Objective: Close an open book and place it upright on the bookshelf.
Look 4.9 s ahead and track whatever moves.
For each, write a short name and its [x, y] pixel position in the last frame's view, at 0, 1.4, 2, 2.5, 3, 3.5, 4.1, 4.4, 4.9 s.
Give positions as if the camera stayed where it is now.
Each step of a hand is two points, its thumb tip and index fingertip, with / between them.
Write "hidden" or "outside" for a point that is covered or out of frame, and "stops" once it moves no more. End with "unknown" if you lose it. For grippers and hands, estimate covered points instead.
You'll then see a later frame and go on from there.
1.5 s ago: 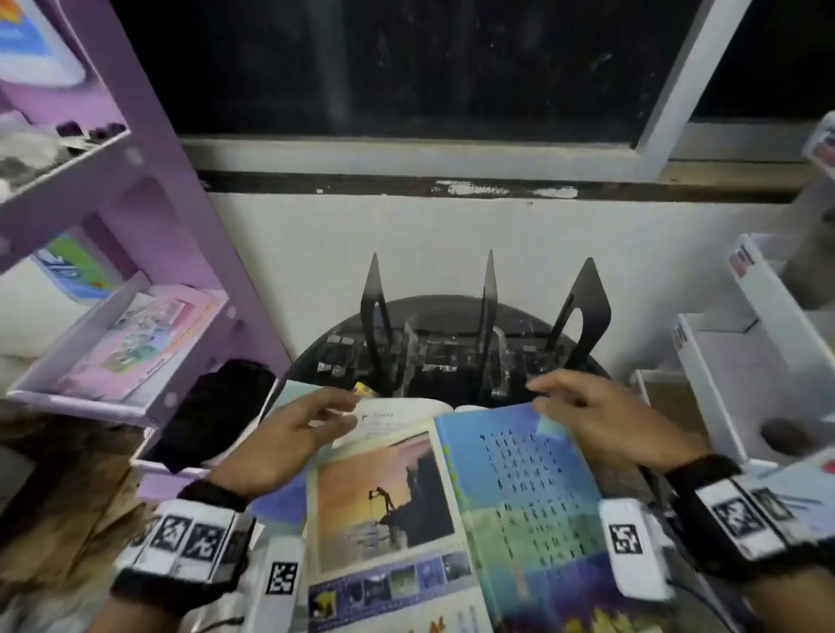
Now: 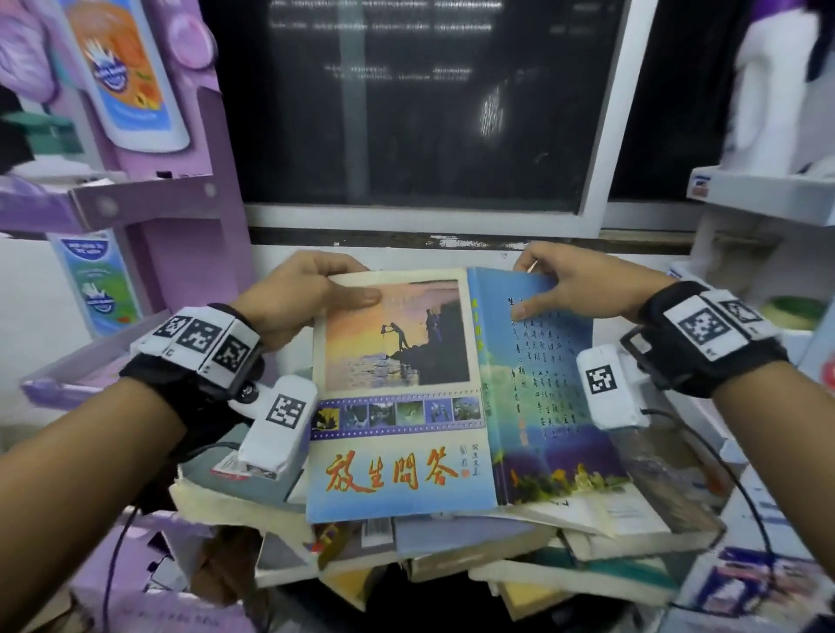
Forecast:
blue paperback with sunset cover: [463, 394] [429, 311] [415, 311] [430, 284] [423, 279] [404, 306] [389, 312] [380, 313] [378, 315]
left hand: [378, 299]/[380, 292] [413, 221]/[385, 205] [404, 215]/[384, 194] [391, 219]/[384, 203] [371, 271]/[369, 263] [376, 281]/[381, 272] [372, 287]/[380, 275] [372, 303]/[378, 283] [376, 315]/[376, 285]
right hand: [507, 314]/[519, 286] [445, 223]/[451, 194] [437, 248]/[431, 197] [451, 230]/[451, 189] [433, 236]/[438, 207] [409, 269]/[413, 247] [376, 278]/[384, 269] [360, 282]/[375, 277] [361, 284]/[377, 271]

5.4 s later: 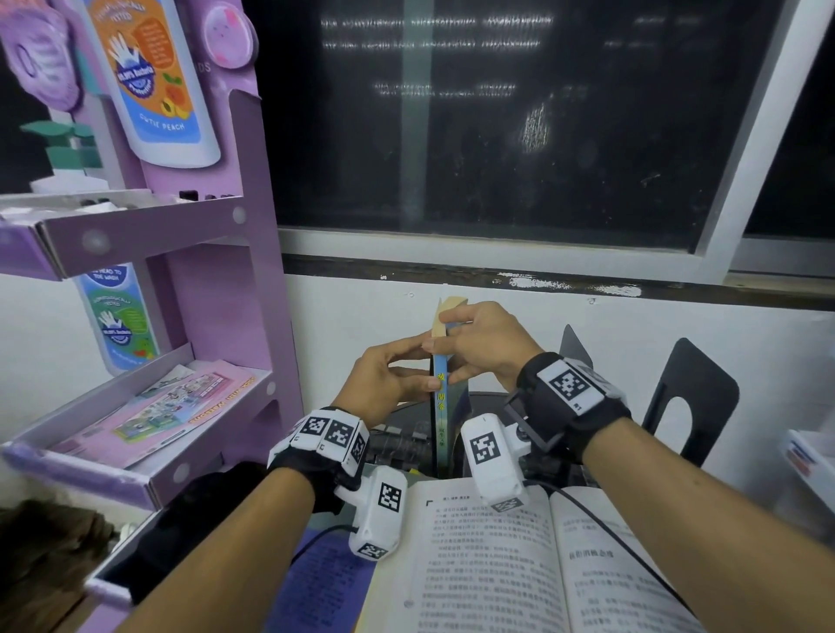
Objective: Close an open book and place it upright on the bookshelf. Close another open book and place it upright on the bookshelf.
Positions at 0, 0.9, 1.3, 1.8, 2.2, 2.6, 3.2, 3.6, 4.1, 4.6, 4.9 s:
blue paperback with sunset cover: [444, 386] [446, 397] [480, 431] stops
pale yellow paperback: [553, 568] [553, 568] [553, 568] [553, 568] [553, 568] [535, 587] [535, 585] [543, 557] [566, 449] [559, 483] [543, 490]
left hand: [439, 387]/[441, 340] [435, 398]/[435, 358] [436, 413]/[439, 394] [494, 517]/[474, 490] [464, 529]/[448, 497] [453, 527]/[443, 496] [448, 516]/[441, 471] [453, 478]/[446, 414] [510, 388]/[484, 315] [629, 360]/[609, 361] [765, 384]/[617, 355]
right hand: [422, 347]/[437, 321] [426, 349]/[442, 328] [483, 369]/[485, 372] [626, 530]/[618, 507] [678, 594]/[668, 541] [680, 590]/[681, 560] [688, 581]/[669, 516] [719, 528]/[691, 464] [715, 412]/[731, 338] [659, 416]/[691, 343] [641, 505]/[641, 340]

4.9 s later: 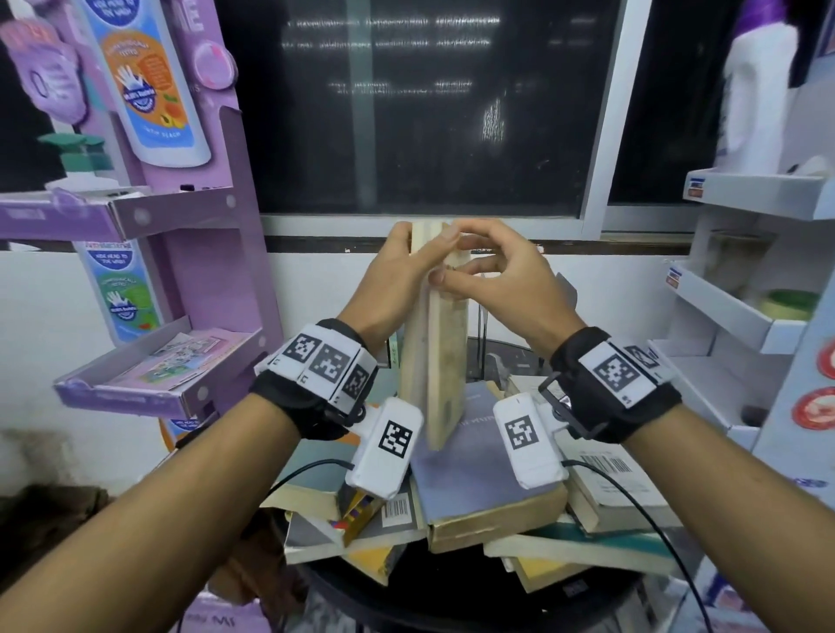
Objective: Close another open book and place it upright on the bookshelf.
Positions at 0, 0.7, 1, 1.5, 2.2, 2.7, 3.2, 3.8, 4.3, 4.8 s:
pale yellow paperback: [436, 333] [425, 320] [433, 324] [444, 334] [442, 339] [444, 335] [455, 320] [439, 298] [420, 318] [411, 323]
left hand: [464, 222]/[445, 238] [407, 256]/[404, 233] [403, 255]/[398, 236] [404, 256]/[400, 257] [416, 252]/[427, 250] [396, 247]/[411, 253] [379, 273]/[390, 264] [389, 280]/[394, 271] stops
right hand: [428, 269]/[447, 225] [461, 278]/[488, 229] [461, 280]/[489, 239] [460, 298]/[474, 252] [439, 307]/[427, 247] [453, 289]/[441, 244] [463, 267]/[461, 237] [444, 251]/[445, 233] [412, 278]/[422, 254] [402, 293]/[407, 266]

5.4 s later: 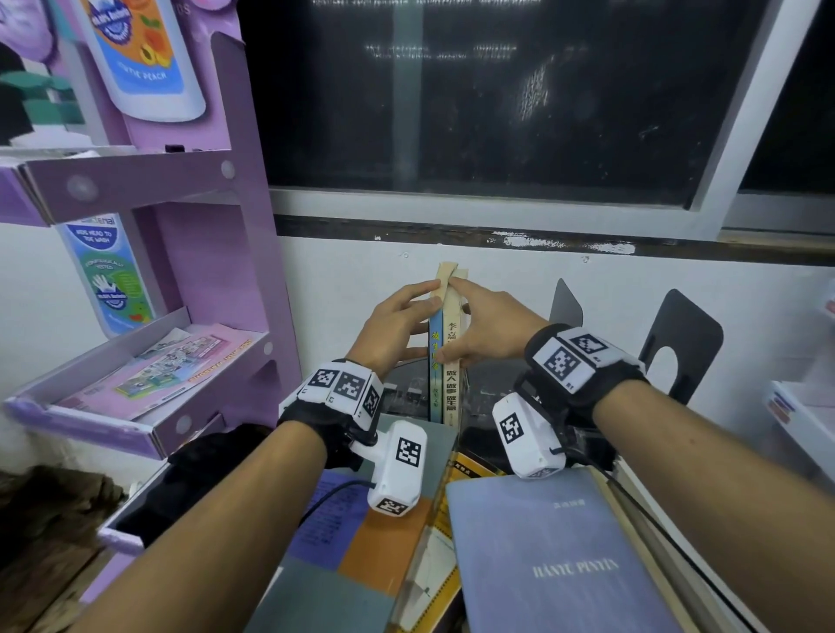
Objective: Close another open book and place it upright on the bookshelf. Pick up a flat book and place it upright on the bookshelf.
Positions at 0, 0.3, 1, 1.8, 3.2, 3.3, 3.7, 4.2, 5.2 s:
gray-green book with purple and orange blocks: [355, 535] [355, 535] [355, 535] [355, 535] [352, 503] [353, 505] [353, 505] [356, 495] [368, 406]
left hand: [434, 295]/[443, 279] [434, 295]/[444, 281] [433, 296]/[441, 282] [429, 312]/[428, 298] [314, 487]/[292, 468] [308, 493]/[289, 477] [301, 506]/[280, 496] [292, 497]/[282, 489] [301, 440]/[287, 375]
right hand: [437, 357]/[447, 283] [432, 361]/[443, 291] [436, 358]/[447, 285] [437, 358]/[457, 282] [383, 465]/[429, 452] [387, 465]/[435, 455] [399, 484]/[435, 473] [396, 485]/[442, 462] [397, 369]/[443, 286]

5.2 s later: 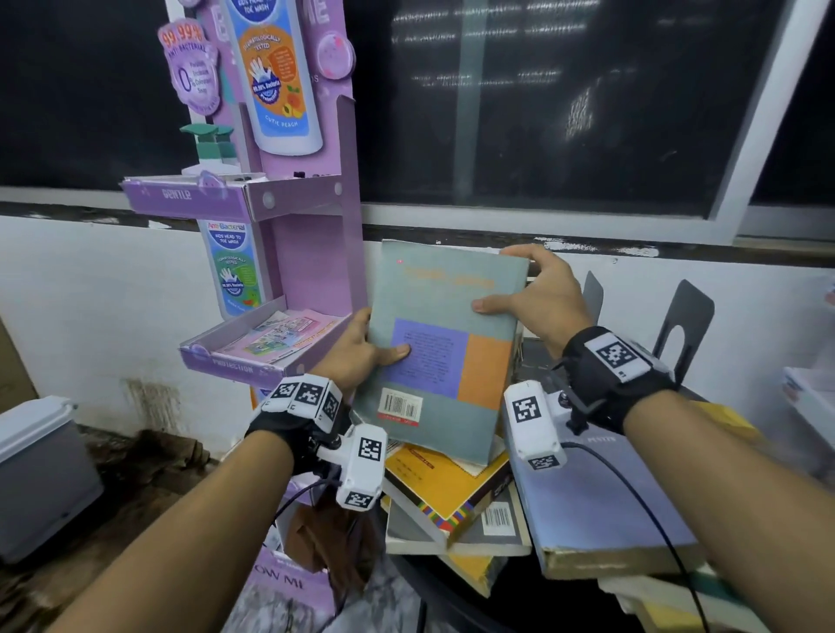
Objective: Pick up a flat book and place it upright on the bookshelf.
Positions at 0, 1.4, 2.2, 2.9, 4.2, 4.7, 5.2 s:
gray-green book with purple and orange blocks: [441, 350] [419, 363] [443, 325] [594, 292] [539, 300] [532, 315] [527, 319]
left hand: [407, 353]/[395, 317] [377, 256]/[371, 264] [390, 204]/[396, 200] [492, 248]/[489, 243] [512, 276]/[500, 260] [515, 276]/[504, 263] [513, 294]/[508, 267]
right hand: [472, 303]/[501, 256] [424, 318]/[427, 256] [457, 269]/[466, 200] [603, 214]/[634, 159] [545, 255]/[558, 239] [523, 270]/[548, 248] [512, 279]/[530, 250]

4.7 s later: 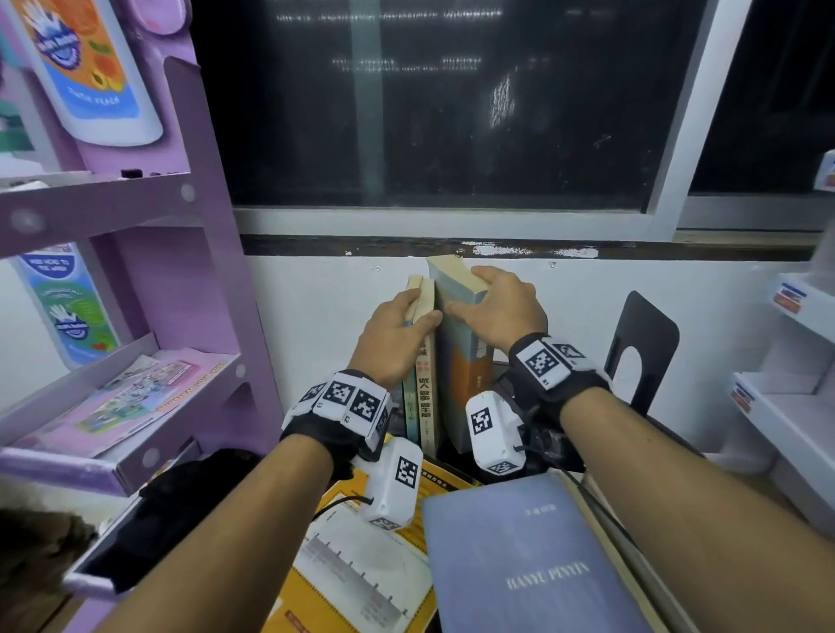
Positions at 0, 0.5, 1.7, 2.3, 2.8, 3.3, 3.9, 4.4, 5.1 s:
gray-green book with purple and orange blocks: [463, 355] [457, 362] [444, 364] [445, 364] [452, 373] stops
lavender Hanyu Pinyin book: [535, 561] [535, 561] [535, 561] [535, 561] [535, 561] [535, 561] [529, 559] [512, 565] [488, 450]
left hand: [436, 307]/[423, 287] [435, 334]/[426, 296] [434, 348]/[417, 300] [434, 348]/[416, 297] [435, 377]/[393, 317] [469, 470]/[439, 458] [498, 537]/[448, 514] [496, 550]/[454, 517] [466, 441]/[426, 405]
right hand: [447, 299]/[477, 264] [432, 314]/[454, 268] [434, 346]/[448, 273] [436, 349]/[452, 283] [472, 405]/[475, 374] [519, 522]/[521, 447] [543, 579]/[549, 473] [571, 599]/[543, 459] [533, 480]/[522, 329]

